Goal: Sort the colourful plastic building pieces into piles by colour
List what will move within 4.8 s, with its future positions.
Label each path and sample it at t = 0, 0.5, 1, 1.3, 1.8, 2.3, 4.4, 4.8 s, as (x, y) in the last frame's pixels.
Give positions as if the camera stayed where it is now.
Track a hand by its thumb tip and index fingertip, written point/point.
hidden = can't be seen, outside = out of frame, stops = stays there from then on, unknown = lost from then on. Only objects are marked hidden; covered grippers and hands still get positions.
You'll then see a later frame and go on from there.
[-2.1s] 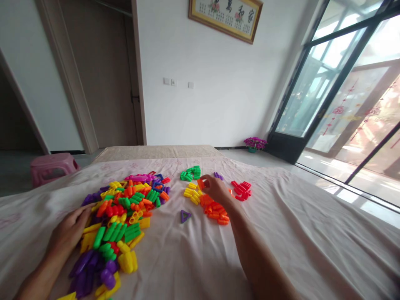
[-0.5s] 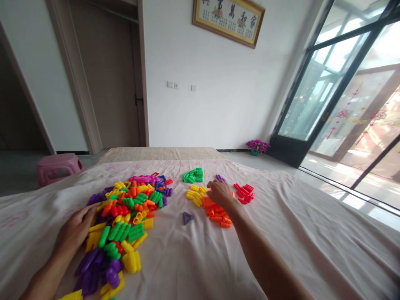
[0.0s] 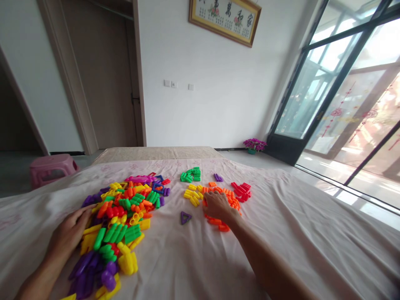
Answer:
green plastic piece: (157, 203) (157, 203) (157, 203) (157, 203) (157, 203) (171, 198) hidden hidden
right hand: (206, 206)/(206, 203) (203, 189)/(205, 184) (214, 195)/(212, 192) (191, 216)/(185, 210) (162, 212)/(154, 206) (174, 200)/(170, 197) (159, 207)/(160, 198) (162, 210)/(164, 198)

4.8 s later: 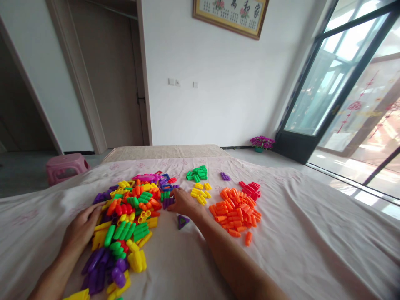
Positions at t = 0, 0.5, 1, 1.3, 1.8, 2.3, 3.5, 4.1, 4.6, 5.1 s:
purple ridged block: (169, 202) (174, 202) (183, 184) (214, 176) (238, 188) (238, 188) hidden (222, 172) (225, 175) (225, 175)
right hand: (169, 209)/(171, 197) (176, 211)/(176, 204) (186, 187)/(184, 185) (217, 178)/(216, 177) (184, 191)/(182, 189) (171, 200)/(171, 194) (234, 187)/(234, 184) (223, 169)/(220, 166) (175, 193)/(172, 190) (211, 178)/(206, 176)

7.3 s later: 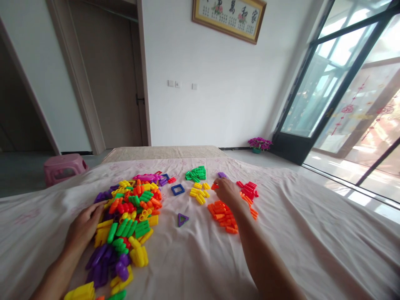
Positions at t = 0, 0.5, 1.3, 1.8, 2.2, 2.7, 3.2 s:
orange plastic piece: (214, 187) (213, 195) hidden hidden hidden hidden hidden
orange plastic piece: hidden (156, 204) (203, 185) (211, 192) hidden hidden hidden
right hand: (219, 189)/(215, 186) (173, 208)/(164, 206) (208, 186)/(204, 183) (212, 195)/(209, 192) (209, 201)/(211, 197) (198, 193)/(199, 193) (158, 220)/(154, 209)

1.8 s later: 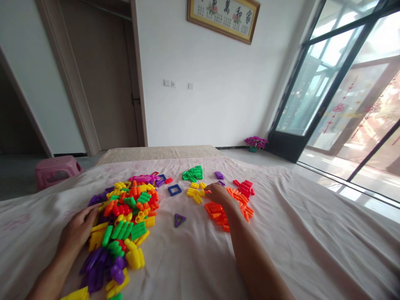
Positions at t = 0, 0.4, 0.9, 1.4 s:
right hand: (209, 194)/(205, 191) (205, 200)/(207, 197) (194, 193)/(195, 192) (154, 221)/(150, 210)

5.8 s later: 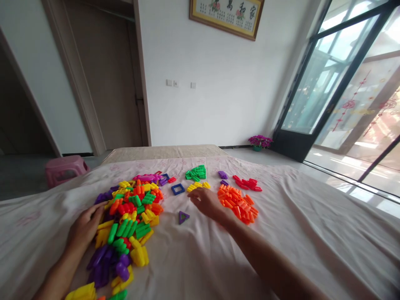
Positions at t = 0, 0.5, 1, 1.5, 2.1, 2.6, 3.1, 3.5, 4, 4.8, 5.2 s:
orange plastic piece: (158, 198) (162, 203) (218, 191) hidden hidden hidden hidden hidden hidden hidden hidden
orange plastic piece: (157, 209) (157, 209) (157, 209) (157, 209) (155, 213) (202, 190) hidden hidden hidden hidden hidden
yellow ridged block: (150, 217) (150, 217) (150, 217) (150, 217) (150, 217) (150, 217) (150, 217) (150, 217) (149, 217) (177, 195) (194, 188)
right hand: (194, 197)/(189, 197) (166, 206)/(165, 206) (220, 187)/(218, 191) (196, 191)/(192, 191) (158, 213)/(159, 214) (208, 191)/(207, 192) (222, 186)/(219, 188) (158, 215)/(158, 208) (153, 217)/(152, 210) (181, 198)/(180, 191) (196, 188)/(195, 183)

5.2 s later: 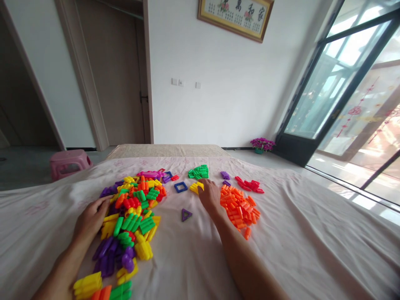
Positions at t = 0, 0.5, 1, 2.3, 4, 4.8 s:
long yellow piece: (154, 227) (155, 222) (155, 221) (198, 185) hidden hidden
green ridged block: (147, 226) (147, 226) (147, 226) (147, 226) (200, 174) (199, 174)
right hand: (200, 187)/(198, 182) (159, 226)/(152, 218) (168, 217)/(159, 211) (201, 188)/(199, 180) (199, 176)/(199, 171) (195, 186)/(197, 182)

